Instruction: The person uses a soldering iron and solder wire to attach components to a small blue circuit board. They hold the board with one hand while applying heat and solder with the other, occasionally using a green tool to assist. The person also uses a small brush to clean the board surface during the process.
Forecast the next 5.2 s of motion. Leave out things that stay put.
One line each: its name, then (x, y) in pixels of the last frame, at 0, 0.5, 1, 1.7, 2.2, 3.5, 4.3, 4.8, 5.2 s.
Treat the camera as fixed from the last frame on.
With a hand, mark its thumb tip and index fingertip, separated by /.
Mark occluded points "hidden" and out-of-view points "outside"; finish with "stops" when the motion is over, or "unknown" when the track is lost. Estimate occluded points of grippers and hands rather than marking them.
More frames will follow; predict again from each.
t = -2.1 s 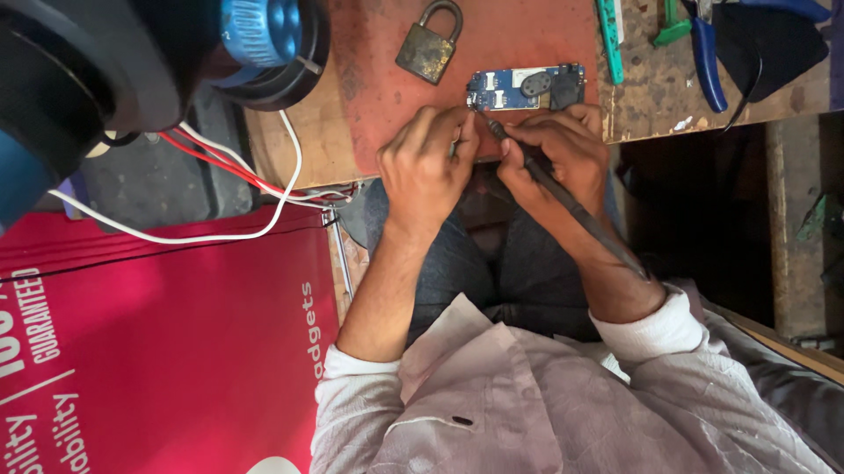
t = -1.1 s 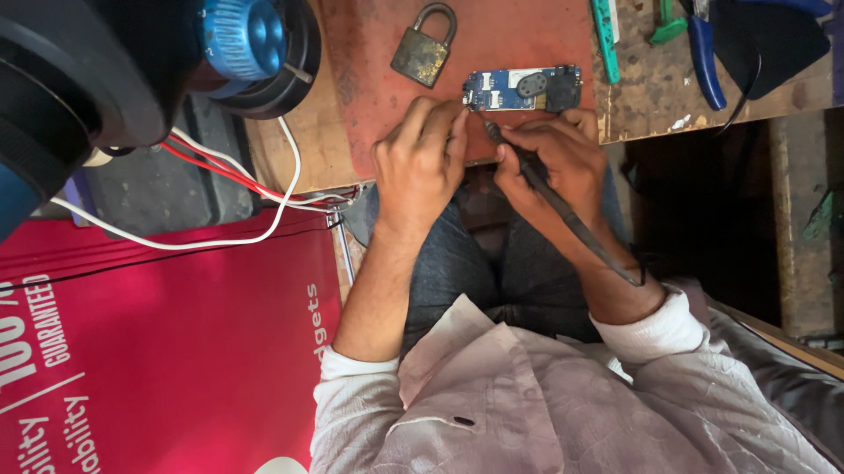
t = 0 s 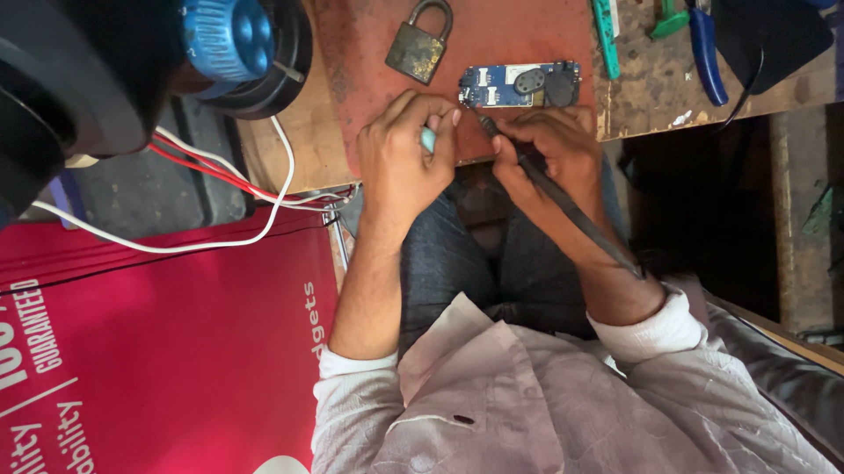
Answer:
teal spool of copper solder wick: (429, 138) (426, 134) (425, 133) (425, 133) (422, 121) hidden hidden (421, 113) (428, 104)
left hand: (452, 113)/(446, 116) (456, 104)/(446, 110) (465, 85)/(458, 83) (456, 117)/(454, 115) (458, 95)/(450, 91) (457, 85)/(452, 82) (456, 86)/(449, 84) (457, 85)/(450, 84) (463, 79)/(457, 78)

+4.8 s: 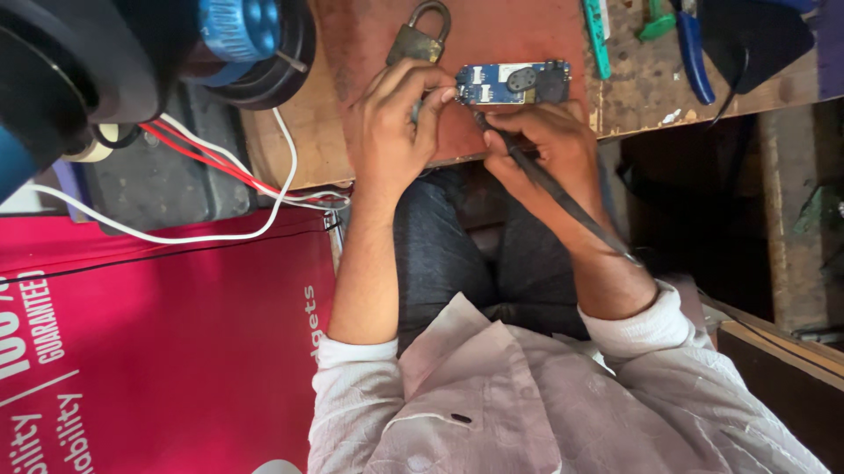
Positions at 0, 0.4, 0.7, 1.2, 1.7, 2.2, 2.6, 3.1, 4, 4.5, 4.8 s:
teal spool of copper solder wick: (415, 112) (429, 102) (431, 102) (429, 115) (428, 113) (423, 111) (425, 117) stops
right hand: (489, 145)/(495, 121) (489, 148)/(500, 122) (494, 145)/(504, 123) (494, 147)/(501, 123) (495, 150)/(505, 128) (496, 150)/(505, 133) (499, 148)/(507, 135) (492, 147)/(497, 126) (488, 145)/(496, 124) (500, 147)/(506, 133) (490, 145)/(497, 127)

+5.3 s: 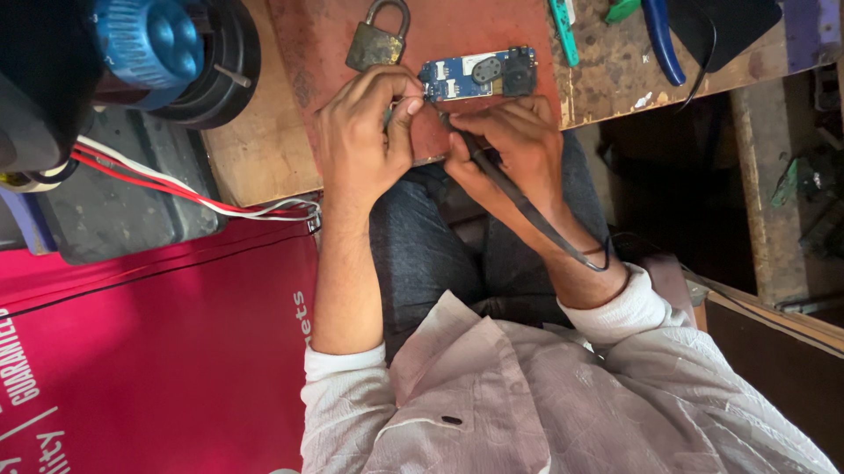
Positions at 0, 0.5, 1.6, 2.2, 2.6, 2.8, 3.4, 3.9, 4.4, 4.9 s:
black soldering iron: (505, 183) (508, 185) (542, 178) (635, 156) (617, 169) (617, 193) (662, 228) (670, 252) (667, 261) (653, 360)
small blue circuit board: (479, 75) (479, 75) (479, 75) (480, 72) (438, 108) (448, 156) (476, 280) (484, 319) (502, 327) (489, 293)
teal spool of copper solder wick: (388, 116) hidden hidden (357, 115) stops
left hand: (418, 93)/(408, 91) (417, 84)/(406, 89) (383, 68)/(378, 53) (471, 100)/(474, 35) (458, 110)/(448, 103) (472, 158)/(467, 158) (519, 295)/(448, 252) (543, 367)/(453, 301) (564, 342)/(472, 318) (545, 268)/(508, 236)
right hand: (451, 143)/(459, 123) (456, 143)/(463, 125) (501, 127)/(511, 104) (608, 83)/(609, 61) (533, 171)/(590, 120) (506, 218)/(603, 160) (549, 277)/(660, 201) (563, 305)/(671, 224) (577, 300)/(662, 227) (601, 336)/(640, 306)

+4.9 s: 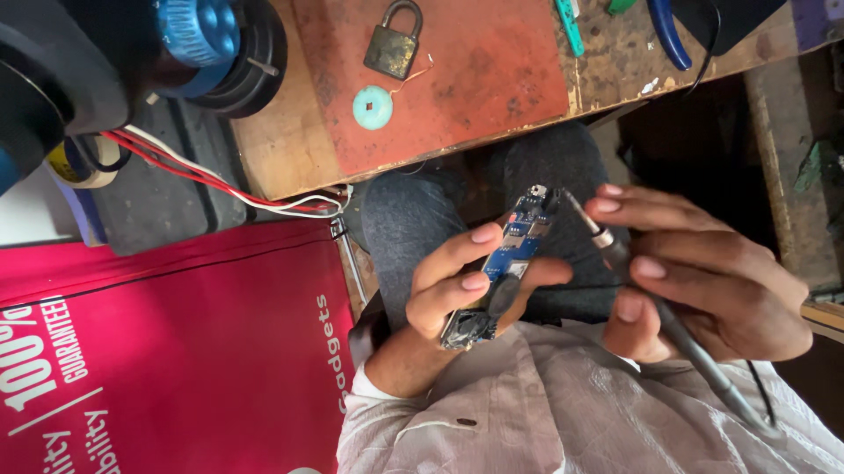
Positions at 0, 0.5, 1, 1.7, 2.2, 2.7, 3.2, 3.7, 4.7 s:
black soldering iron: (666, 316) (662, 317) (655, 320) (653, 322) (684, 325) (694, 272) (645, 194) (677, 144) (738, 196)
small blue circuit board: (501, 267) (505, 270) (509, 273) (505, 275) (502, 271) (498, 273) (504, 231) (549, 206) (586, 271)
left hand: (558, 245)/(518, 210) (551, 316)/(534, 274) (565, 281)/(487, 277) (565, 281)/(482, 280) (553, 251)/(510, 219) (574, 279)/(523, 222) (571, 255)/(472, 225) (518, 238)/(508, 178) (542, 288)/(548, 224)
right hand: (613, 297)/(650, 263) (609, 288)/(638, 271) (601, 290)/(636, 276) (599, 284)/(634, 276) (639, 312)/(633, 280) (683, 263)/(676, 231) (564, 184)/(607, 130) (577, 150)/(651, 80) (629, 217)/(718, 135)

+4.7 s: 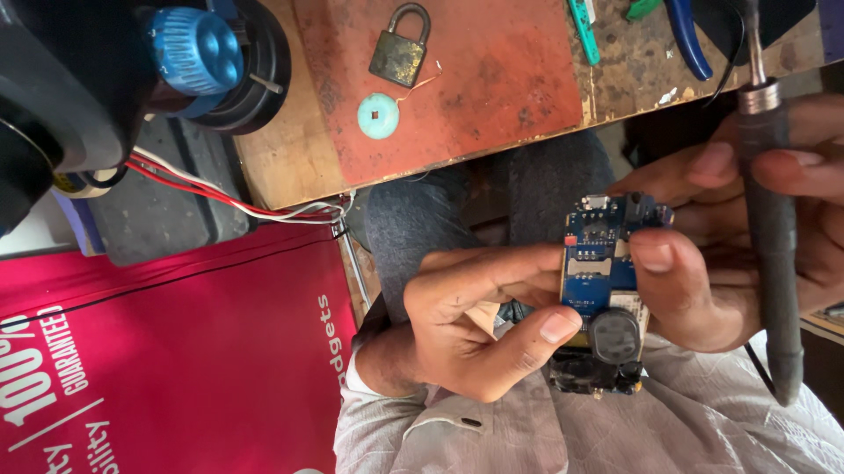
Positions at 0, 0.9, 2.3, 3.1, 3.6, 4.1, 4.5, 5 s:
black soldering iron: (772, 217) (700, 179) outside outside (681, 286) (684, 317) (736, 307) (566, 170)
small blue circuit board: (605, 292) (486, 92) (491, 93) (485, 91) (540, 181) (547, 212) (546, 214) (464, 109)
left hand: (559, 310)/(567, 242) (495, 101)/(482, 59) (495, 101)/(489, 54) (489, 104)/(481, 56) (549, 203)/(513, 164) (564, 229)/(518, 205) (564, 233)/(516, 201) (462, 110)/(461, 74)
right hand: (650, 232)/(752, 151) (685, 109)/(678, 93) outside outside (631, 250)/(649, 219) (658, 256)/(621, 249) (681, 237)/(623, 227) (530, 119)/(539, 89)

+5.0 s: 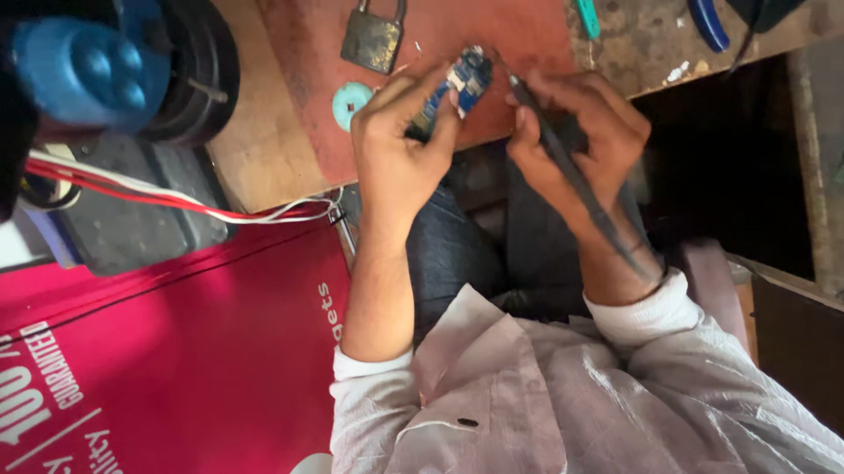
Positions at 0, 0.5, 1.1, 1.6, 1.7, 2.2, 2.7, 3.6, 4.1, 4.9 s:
black soldering iron: (564, 161) (548, 151) stops
right hand: (523, 105)/(532, 71) (506, 111)/(518, 82) stops

